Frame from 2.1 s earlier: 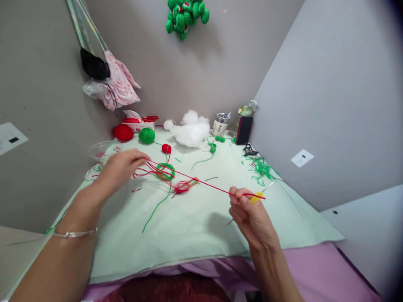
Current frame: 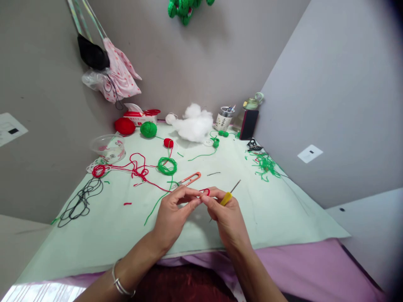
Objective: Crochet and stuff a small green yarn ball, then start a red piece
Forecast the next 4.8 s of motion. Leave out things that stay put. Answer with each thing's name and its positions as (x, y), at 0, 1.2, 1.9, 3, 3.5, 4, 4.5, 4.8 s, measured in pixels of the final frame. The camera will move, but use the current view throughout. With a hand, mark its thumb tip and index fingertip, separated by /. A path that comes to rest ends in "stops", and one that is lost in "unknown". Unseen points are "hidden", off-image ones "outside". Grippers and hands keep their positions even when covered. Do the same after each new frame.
yellow-handled crochet hook: (226, 199) (242, 223) (226, 239) (234, 194) (239, 197) (243, 202) (229, 243) (251, 201)
loose red yarn: (203, 193) (196, 198) (198, 200) (202, 205) (208, 202) (208, 207) (201, 195) (203, 200)
left hand: (202, 198)/(203, 197) (198, 197)/(193, 202) (199, 198)/(196, 203) (202, 200)/(202, 208) (194, 193)/(190, 207) (197, 188)/(212, 209) (213, 202)/(210, 184) (209, 199)/(209, 190)
right hand: (201, 194)/(202, 201) (213, 208)/(211, 210) (210, 218)/(202, 209) (225, 193)/(215, 197) (226, 194)/(214, 196) (227, 198)/(216, 203) (212, 212)/(203, 203) (233, 198)/(223, 199)

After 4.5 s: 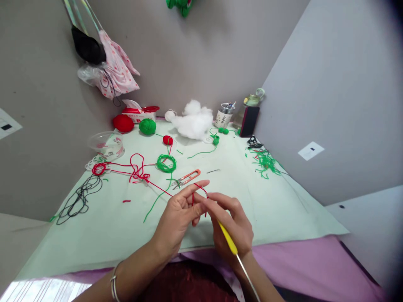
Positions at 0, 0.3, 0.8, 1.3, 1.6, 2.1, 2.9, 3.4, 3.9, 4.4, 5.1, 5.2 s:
yellow-handled crochet hook: (229, 241) (252, 199) (244, 201) (246, 197) (246, 202) (241, 214) (247, 201) (255, 201) (245, 196) (244, 222) (243, 221) (257, 208)
loose red yarn: (200, 192) (203, 198) (205, 200) (211, 197) (206, 198) (205, 199) (199, 194) (199, 194) (204, 198) (206, 200) (206, 199) (202, 196)
left hand: (213, 200)/(210, 182) (209, 197)/(209, 187) (211, 199)/(210, 184) (215, 214)/(212, 188) (213, 198)/(213, 185) (208, 197)/(211, 185) (206, 194)/(205, 180) (207, 195)/(207, 185) (207, 197)/(208, 182) (208, 198)/(210, 185) (209, 196)/(210, 186) (207, 194)/(207, 186)
right hand: (212, 209)/(203, 201) (233, 196)/(223, 196) (222, 196)/(212, 195) (230, 192)/(221, 192) (222, 197)/(214, 196) (219, 201)/(211, 195) (223, 194)/(215, 193) (227, 196)/(218, 194) (226, 194)/(216, 193) (218, 205)/(210, 199) (218, 206)/(210, 199) (229, 200)/(221, 197)

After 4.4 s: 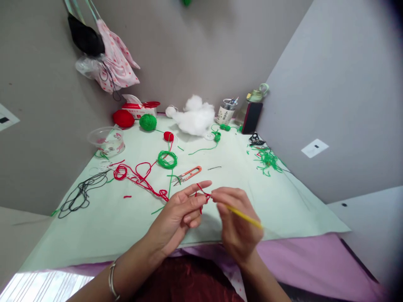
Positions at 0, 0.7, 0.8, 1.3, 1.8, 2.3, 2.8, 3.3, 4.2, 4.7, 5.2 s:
yellow-handled crochet hook: (246, 218) (245, 217) (259, 204) (221, 228) (240, 217) (225, 219) (245, 222) (249, 202) (222, 229) (244, 216) (240, 223)
loose red yarn: (207, 196) (207, 195) (202, 192) (198, 188) (207, 195) (201, 187) (205, 194) (208, 195) (203, 195) (210, 197) (209, 196)
left hand: (209, 194)/(211, 181) (210, 192)/(211, 182) (207, 190)/(208, 182) (210, 192)/(209, 179) (213, 195)/(209, 174) (211, 195)/(203, 170) (208, 193)/(205, 172) (214, 197)/(214, 182) (211, 192)/(211, 179) (214, 196)/(211, 176) (212, 195)/(209, 176)
right hand: (219, 201)/(210, 195) (218, 202)/(211, 195) (230, 196)/(222, 193) (208, 201)/(200, 194) (214, 198)/(207, 191) (213, 198)/(203, 192) (216, 205)/(205, 197) (221, 194)/(213, 193) (211, 202)/(202, 195) (217, 198)/(211, 192) (217, 198)/(211, 191)

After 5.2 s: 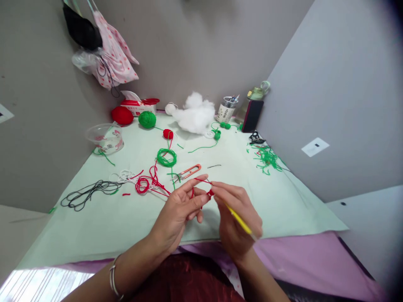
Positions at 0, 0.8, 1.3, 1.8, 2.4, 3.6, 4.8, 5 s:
yellow-handled crochet hook: (241, 221) (252, 195) (253, 213) (245, 209) (231, 225) (245, 210) (258, 202) (247, 195)
loose red yarn: (210, 194) (207, 192) (207, 193) (207, 194) (204, 188) (205, 195) (201, 191) (207, 198)
left hand: (213, 193)/(210, 174) (211, 193)/(211, 177) (210, 191)/(211, 182) (212, 191)/(211, 179) (214, 193)/(207, 170) (210, 193)/(210, 178) (205, 189)/(207, 178) (212, 193)/(206, 172)
right hand: (218, 196)/(212, 190) (227, 190)/(219, 190) (221, 199)/(214, 193) (214, 198)/(205, 193) (211, 198)/(202, 192) (214, 200)/(205, 194) (227, 193)/(218, 189) (222, 192)/(213, 193)

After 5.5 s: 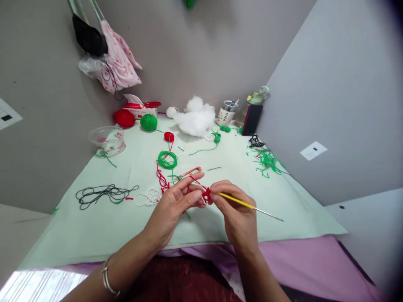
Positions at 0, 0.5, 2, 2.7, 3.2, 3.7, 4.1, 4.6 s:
yellow-handled crochet hook: (239, 202) (238, 200) (233, 206) (233, 200) (233, 198) (239, 199) (236, 200) (230, 207)
left hand: (205, 189)/(206, 173) (202, 193)/(206, 172) (204, 194)/(205, 177) (195, 200)/(203, 177) (190, 209)/(204, 185) (192, 188)/(199, 177) (203, 195)/(202, 188) (202, 192)/(202, 178)
right hand: (210, 194)/(210, 193) (209, 195)/(211, 195) (205, 197)/(206, 199) (204, 199)/(210, 198) (207, 197)/(215, 197) (210, 193)/(216, 195) (208, 192)/(213, 193) (201, 195)/(204, 197)

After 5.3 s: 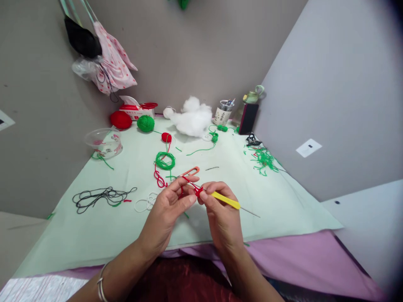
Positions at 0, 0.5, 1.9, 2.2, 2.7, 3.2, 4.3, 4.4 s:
left hand: (198, 192)/(198, 179) (198, 196)/(197, 178) (197, 195)/(197, 176) (196, 201)/(198, 185) (198, 194)/(196, 180) (196, 199)/(200, 186) (196, 189)/(190, 175) (197, 189)/(192, 174)
right hand: (200, 193)/(208, 195) (195, 197)/(202, 199) (196, 196)/(205, 198) (195, 197)/(204, 198) (197, 194)/(206, 197) (194, 199)/(202, 201) (201, 191)/(210, 196) (201, 191)/(211, 195)

